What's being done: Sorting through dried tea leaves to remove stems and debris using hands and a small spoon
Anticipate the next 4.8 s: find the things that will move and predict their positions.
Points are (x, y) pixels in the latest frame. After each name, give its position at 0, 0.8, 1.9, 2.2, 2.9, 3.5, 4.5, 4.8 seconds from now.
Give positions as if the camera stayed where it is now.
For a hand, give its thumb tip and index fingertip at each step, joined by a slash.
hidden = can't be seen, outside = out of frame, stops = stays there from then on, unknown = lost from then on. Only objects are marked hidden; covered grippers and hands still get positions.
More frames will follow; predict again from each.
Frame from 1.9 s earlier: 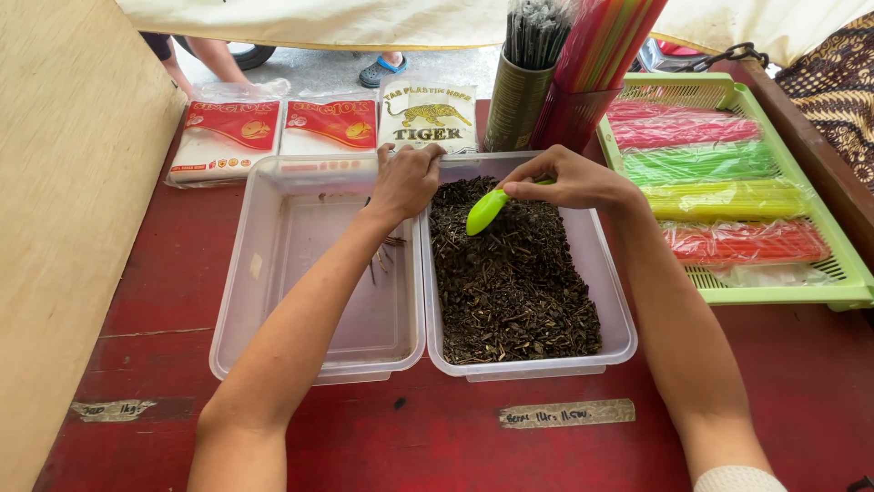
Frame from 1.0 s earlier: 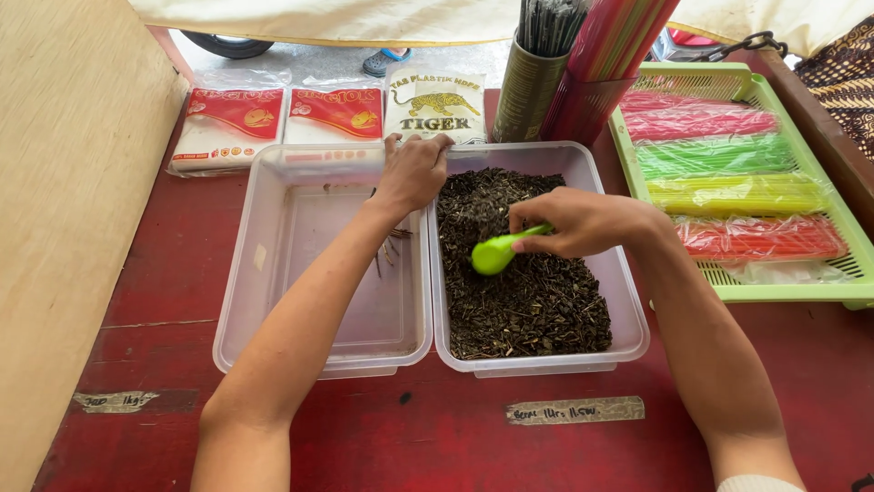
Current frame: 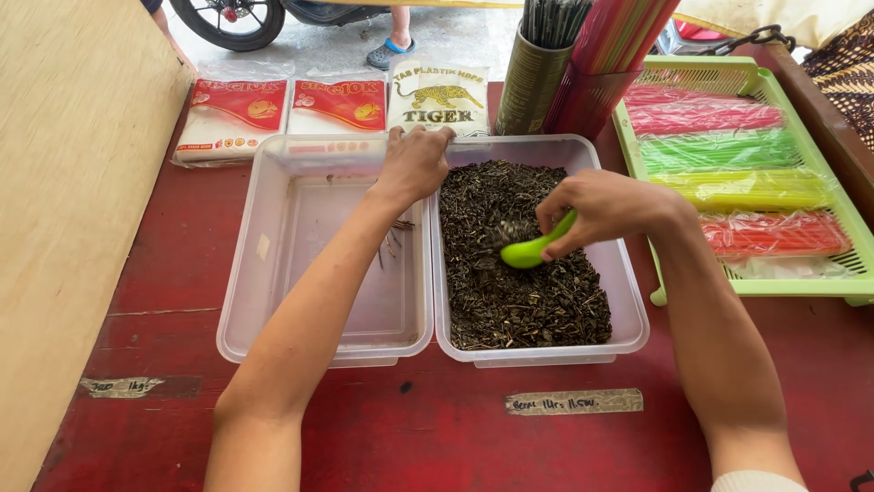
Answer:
green plastic spoon: (535, 249) (547, 295) (494, 257) (477, 219) (544, 148) (571, 141) (535, 183) (553, 203)
left hand: (435, 149)/(453, 137) (434, 154)/(450, 139) (453, 133)/(451, 159) stops
right hand: (541, 263)/(557, 245) (559, 303)/(564, 283) (499, 262)/(516, 255) (485, 220)/(498, 215) (553, 171)/(547, 139) (575, 135)/(581, 131) (518, 195)/(534, 215) (539, 225)/(551, 232)

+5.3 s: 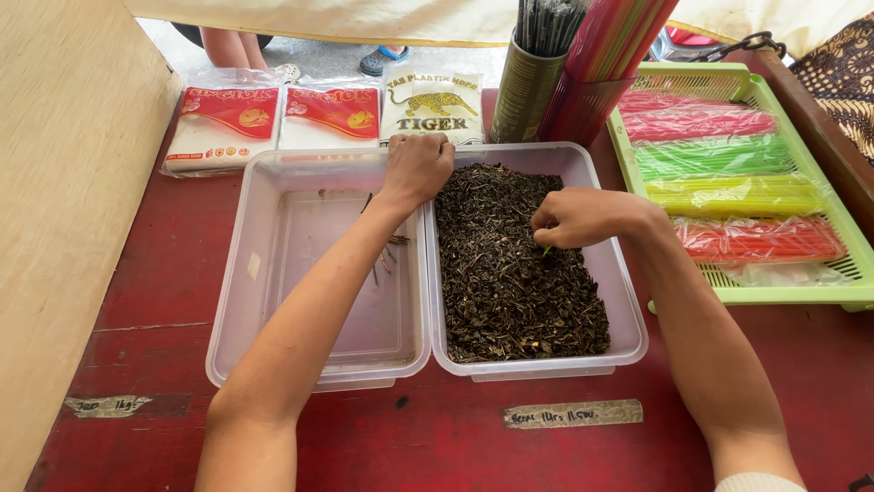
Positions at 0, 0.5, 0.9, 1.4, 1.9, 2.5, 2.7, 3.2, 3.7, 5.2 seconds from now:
green plastic spoon: (548, 249) (507, 203) (557, 156) (539, 166) (520, 178) (572, 257) (550, 311) (530, 342) (501, 293) (551, 286)
right hand: (527, 238)/(562, 244) (543, 198)/(510, 166) (586, 177)/(573, 156) (533, 197)/(518, 190) (547, 183)/(525, 180) (582, 250)/(593, 254) (555, 316)/(583, 308) (525, 345)/(568, 338) (504, 296)/(542, 293) (546, 283)/(562, 279)

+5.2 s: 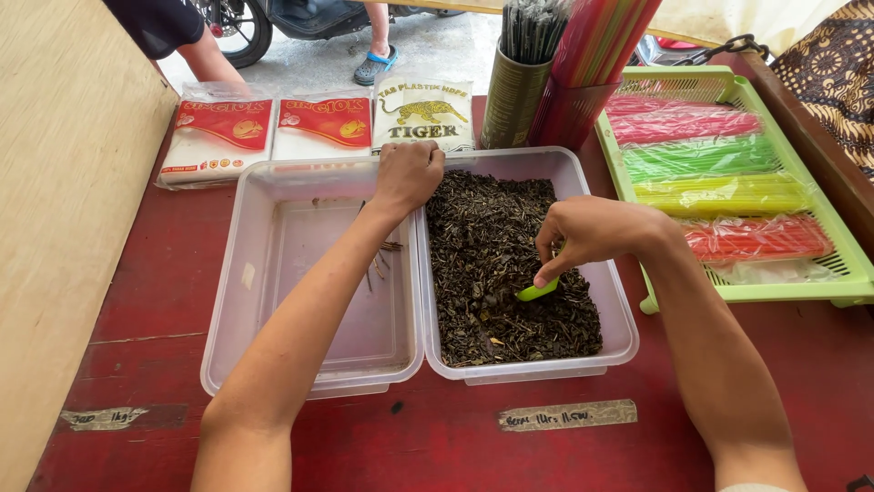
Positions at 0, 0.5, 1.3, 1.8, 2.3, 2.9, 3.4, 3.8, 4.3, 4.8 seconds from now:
green plastic spoon: (541, 287) (549, 285) (550, 256) (551, 239) (496, 184) (510, 176) (567, 233) (531, 242) (525, 210) (528, 167)
right hand: (535, 284)/(551, 279) (537, 286)/(571, 277) (531, 274)/(553, 277) (540, 249)/(559, 250) (530, 202)/(524, 196) (518, 191)/(507, 173) (552, 177)/(565, 194) (523, 200)/(535, 217) (529, 164)/(528, 187) (535, 146)/(538, 155)

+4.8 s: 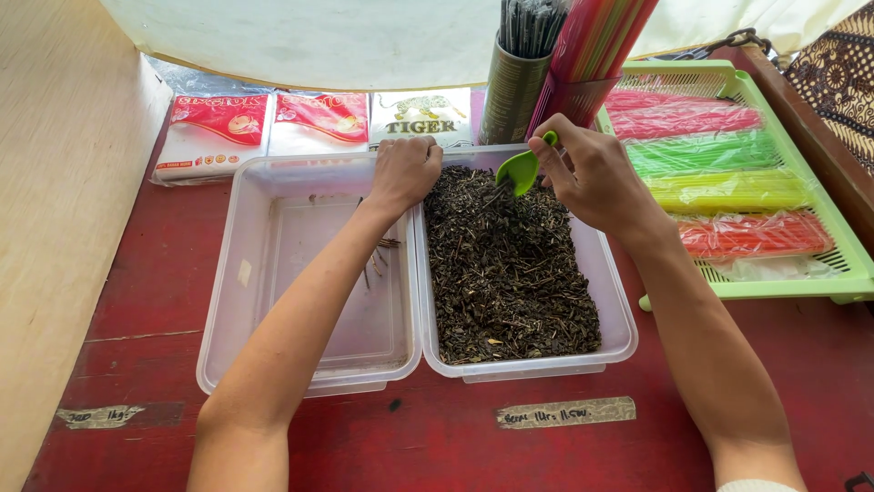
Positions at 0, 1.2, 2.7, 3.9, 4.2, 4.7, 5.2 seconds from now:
green plastic spoon: (526, 164) (536, 153) (539, 193) (538, 151) (534, 150) (532, 152) (547, 146)
small dark tea stem: hidden hidden (513, 221) (506, 164) (502, 162) (497, 165) hidden
left hand: (435, 147)/(437, 167) (435, 147)/(437, 167) (435, 146)/(437, 164) (474, 166)/(480, 154) (483, 176)/(496, 156) (475, 166)/(492, 159) (476, 160)/(486, 149)
right hand: (534, 142)/(536, 151) (547, 123)/(546, 138) (552, 145)/(550, 167) (569, 111)/(560, 125) (559, 116)/(558, 129) (554, 119)/(552, 133) (569, 113)/(570, 126)

